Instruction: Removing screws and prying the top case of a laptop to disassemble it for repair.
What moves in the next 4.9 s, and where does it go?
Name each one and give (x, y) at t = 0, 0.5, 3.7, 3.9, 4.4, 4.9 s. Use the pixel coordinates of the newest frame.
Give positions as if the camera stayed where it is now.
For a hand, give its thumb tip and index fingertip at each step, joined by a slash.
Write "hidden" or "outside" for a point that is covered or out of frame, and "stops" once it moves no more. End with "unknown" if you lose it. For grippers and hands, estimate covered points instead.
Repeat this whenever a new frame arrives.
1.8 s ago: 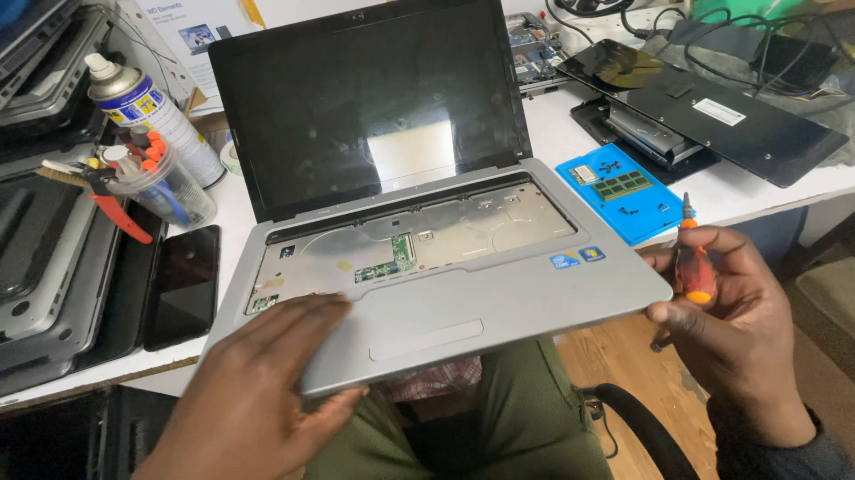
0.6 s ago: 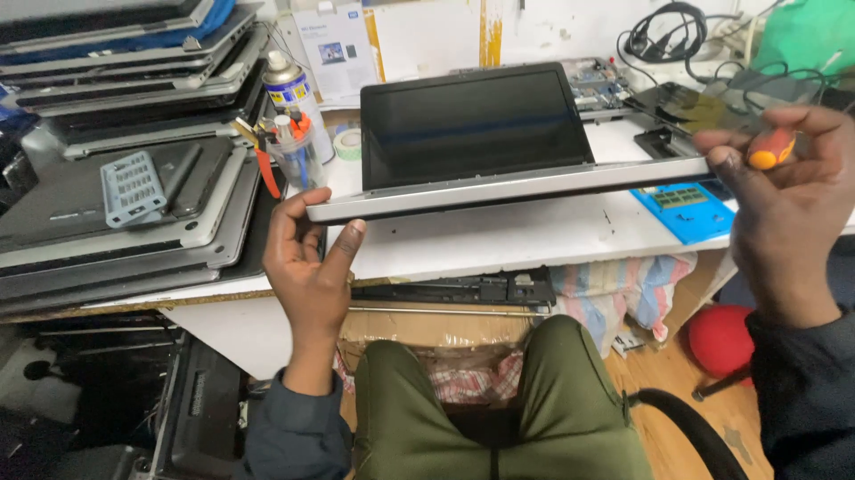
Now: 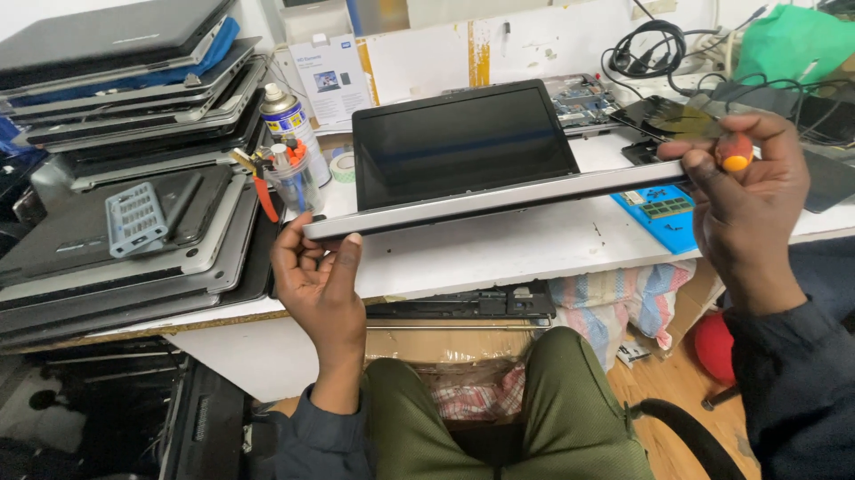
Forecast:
silver HP laptop without keyboard: (473, 191) (490, 199) (478, 229) (474, 212) (476, 221) (474, 230)
orange and red screwdriver: (729, 147) (736, 165) (690, 199) stops
left hand: (351, 240)/(308, 220) (369, 255)/(380, 256) (325, 354)/(339, 372) (366, 316)/(371, 309) (390, 344)/(378, 326) (375, 342)/(339, 315)
right hand: (691, 155)/(731, 129) (714, 166)/(728, 147) (668, 214)/(673, 178) (610, 237)/(613, 214) (595, 225)/(597, 196) (553, 229)/(546, 191)

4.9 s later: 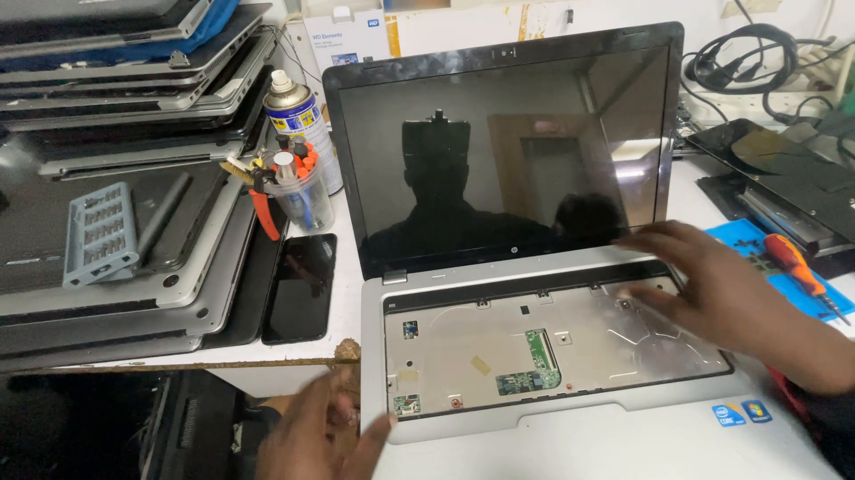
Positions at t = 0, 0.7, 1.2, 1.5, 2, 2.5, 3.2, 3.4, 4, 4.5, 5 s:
silver HP laptop without keyboard: (521, 283) (521, 283) (521, 285) (521, 284) (523, 284) (521, 284) (525, 284) (525, 283) (529, 283) (543, 278) (549, 290)
left hand: (389, 419)/(346, 375) (463, 299)/(453, 265) (466, 297)/(453, 270) (476, 295)/(452, 276) (475, 307)/(454, 268) (474, 301)/(451, 268) (476, 303)/(451, 268) (474, 302)/(451, 268) (475, 299)/(450, 268) (544, 419)/(579, 384) outside/(611, 399)
right hand: (624, 296)/(616, 243) (539, 291)/(539, 264) (542, 296)/(541, 261) (546, 295)/(537, 265) (581, 295)/(580, 267) (677, 307)/(697, 281) (686, 334)/(700, 301) (695, 336)/(700, 283) (742, 347)/(724, 300) (790, 372)/(750, 327) outside/(799, 330)

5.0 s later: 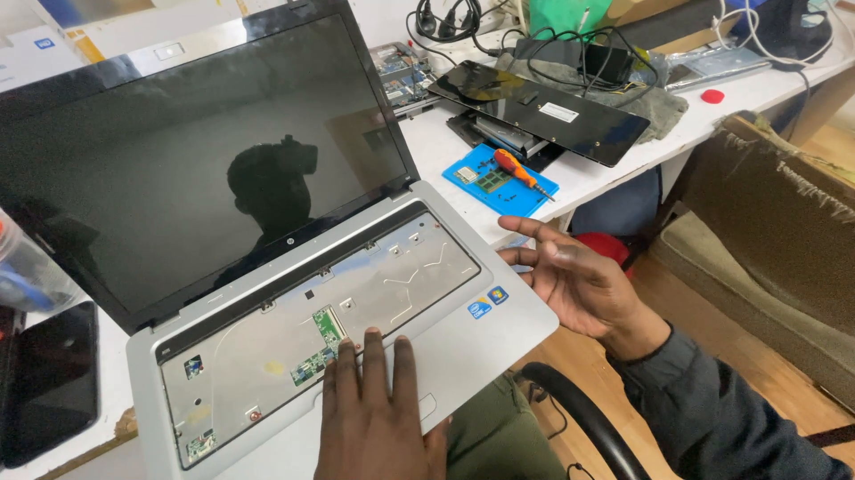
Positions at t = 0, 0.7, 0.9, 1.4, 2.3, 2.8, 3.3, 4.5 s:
silver HP laptop without keyboard: (305, 269) (309, 278) (312, 278) (316, 278) (324, 277) (308, 285) (302, 289) (299, 294)
left hand: (450, 427)/(401, 340) (508, 364)/(453, 305) (524, 367)/(456, 308) (519, 367)/(457, 309) (511, 379)/(460, 311) (511, 382)/(457, 338) (529, 384)/(457, 332) (486, 405)/(442, 351)
right hand: (547, 247)/(502, 223) (523, 236)/(486, 233) (519, 244)/(482, 235) (528, 264)/(496, 223) (532, 276)/(517, 197) (506, 293)/(483, 251) (518, 302)/(501, 218) (529, 282)/(499, 234)

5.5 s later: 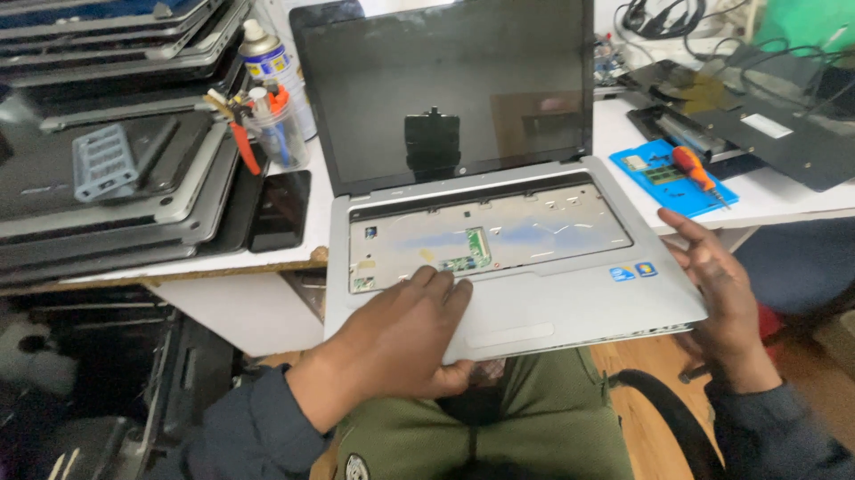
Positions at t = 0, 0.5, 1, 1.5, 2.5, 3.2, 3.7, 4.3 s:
silver HP laptop without keyboard: (468, 195) (463, 195) (466, 196) (463, 193) (446, 198) stops
left hand: (466, 363)/(462, 297) (468, 363)/(465, 294) (386, 354)/(343, 315) (499, 344)/(492, 356) (501, 351)/(478, 319) (498, 353)/(489, 369) (500, 350)/(490, 346) (503, 356)/(491, 331)
right hand: (696, 250)/(665, 216) (721, 249)/(669, 209) (669, 273)/(652, 239) (667, 326)/(649, 255) (532, 357)/(522, 300) (509, 352)/(501, 323) (508, 359)/(499, 333) (502, 358)/(462, 315)

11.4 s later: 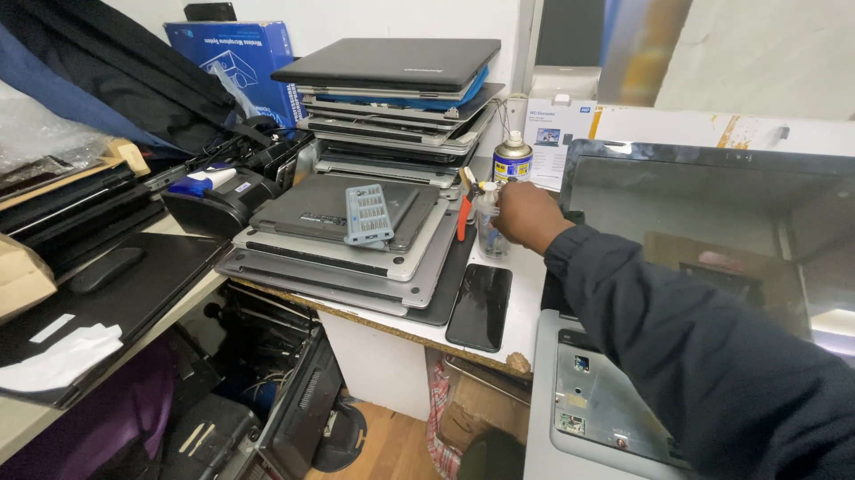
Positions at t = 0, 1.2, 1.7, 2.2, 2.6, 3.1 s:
blue plastic pry tool: hidden (530, 193) outside outside outside outside
right hand: (498, 220)/(505, 212) (557, 176)/(547, 180) outside outside outside outside

